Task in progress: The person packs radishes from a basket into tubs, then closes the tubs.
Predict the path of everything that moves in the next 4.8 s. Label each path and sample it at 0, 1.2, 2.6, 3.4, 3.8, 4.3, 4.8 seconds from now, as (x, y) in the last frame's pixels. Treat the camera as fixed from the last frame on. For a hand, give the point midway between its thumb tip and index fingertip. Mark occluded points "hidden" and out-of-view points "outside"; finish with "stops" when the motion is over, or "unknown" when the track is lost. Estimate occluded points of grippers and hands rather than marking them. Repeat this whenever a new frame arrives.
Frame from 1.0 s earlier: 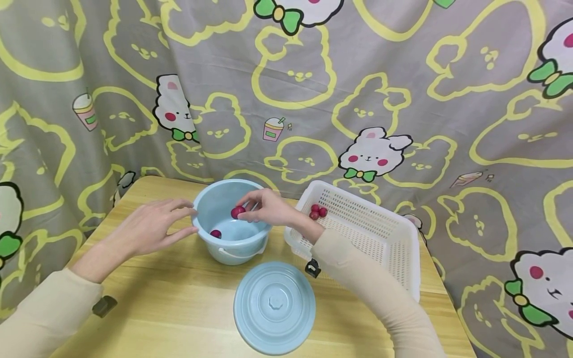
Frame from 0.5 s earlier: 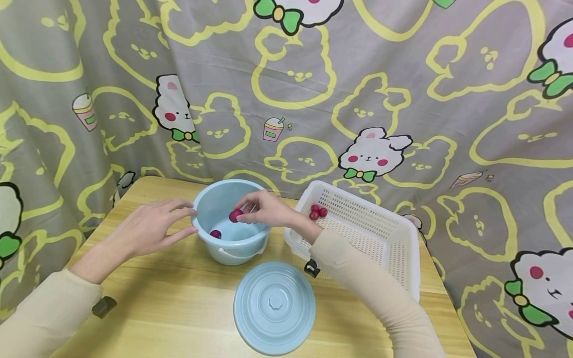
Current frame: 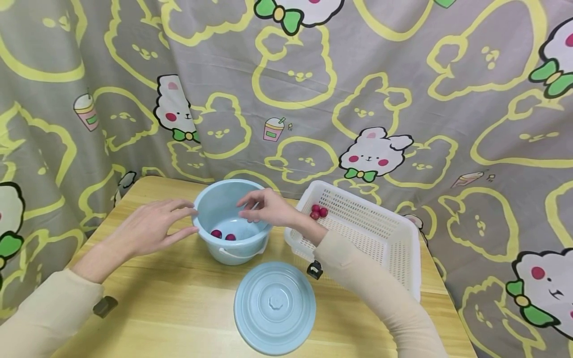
right hand: (238, 212) (284, 197) (321, 201) (327, 205) (327, 208) stops

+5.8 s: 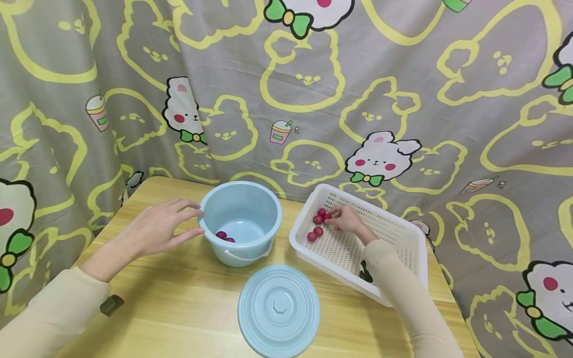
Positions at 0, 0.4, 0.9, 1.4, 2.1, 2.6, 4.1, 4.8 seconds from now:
red radish: (328, 216) (329, 217) (332, 215) (331, 212) (327, 204) (317, 203) (271, 198) (253, 203)
right hand: (327, 220) (329, 220) (333, 218) (331, 215) (328, 207) (318, 205) (270, 201) (253, 206)

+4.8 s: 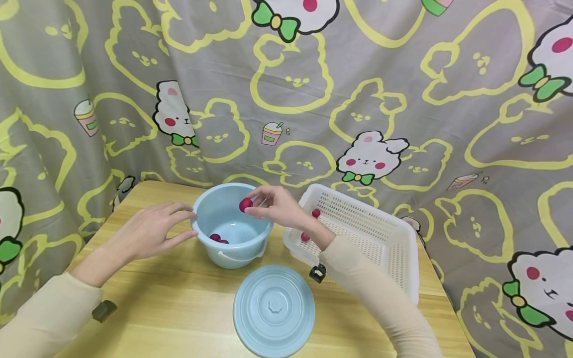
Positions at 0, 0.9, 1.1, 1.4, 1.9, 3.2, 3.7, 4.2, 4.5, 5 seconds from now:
red radish: (245, 204) (233, 213) (232, 214) (232, 217) (232, 219) hidden hidden hidden hidden hidden
right hand: (245, 207) (232, 216) (231, 218) (230, 219) (230, 222) (270, 203) (292, 201) (310, 204) (315, 208) (319, 213)

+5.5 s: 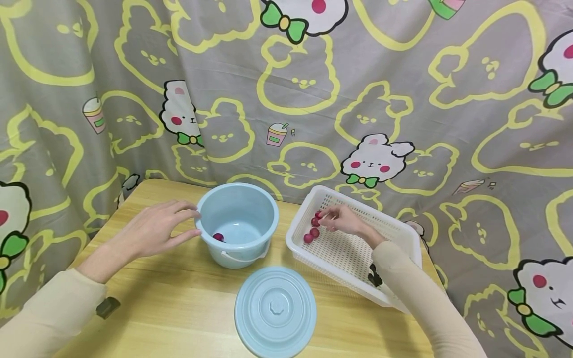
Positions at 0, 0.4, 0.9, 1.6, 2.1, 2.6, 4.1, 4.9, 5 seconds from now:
red radish: (315, 233) (315, 233) (315, 233) (314, 232) (314, 232) (318, 227) (307, 203) (282, 201) (279, 200)
right hand: (321, 222) (319, 227) (318, 231) (315, 234) (316, 234) (320, 231) (306, 206) (281, 203) (278, 203)

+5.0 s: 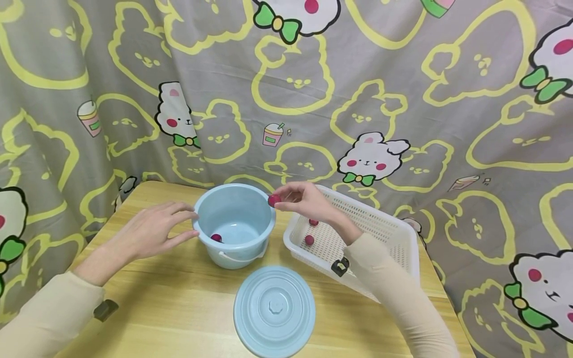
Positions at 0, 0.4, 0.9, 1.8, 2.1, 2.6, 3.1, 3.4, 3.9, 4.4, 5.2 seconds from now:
red radish: (274, 200) (260, 202) (243, 207) (232, 220) (230, 222) (247, 233) (247, 233) hidden hidden hidden hidden
right hand: (274, 203) (260, 205) (243, 210) (231, 223) (229, 225) (232, 221) (246, 214) (261, 211) (289, 208) (306, 213) (314, 227)

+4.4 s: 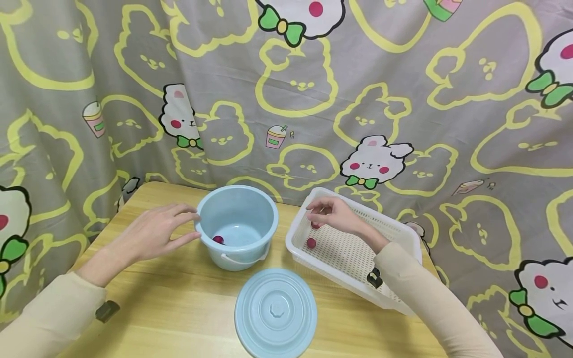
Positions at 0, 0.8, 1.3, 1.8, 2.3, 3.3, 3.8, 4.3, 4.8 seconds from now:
red radish: (312, 243) (312, 243) (312, 243) (312, 243) (310, 242) (315, 235) (316, 226) (313, 217) (304, 208)
right hand: (309, 215) (316, 230) (314, 236) (311, 241) (311, 245) (315, 239) (317, 230) (314, 219) (304, 210)

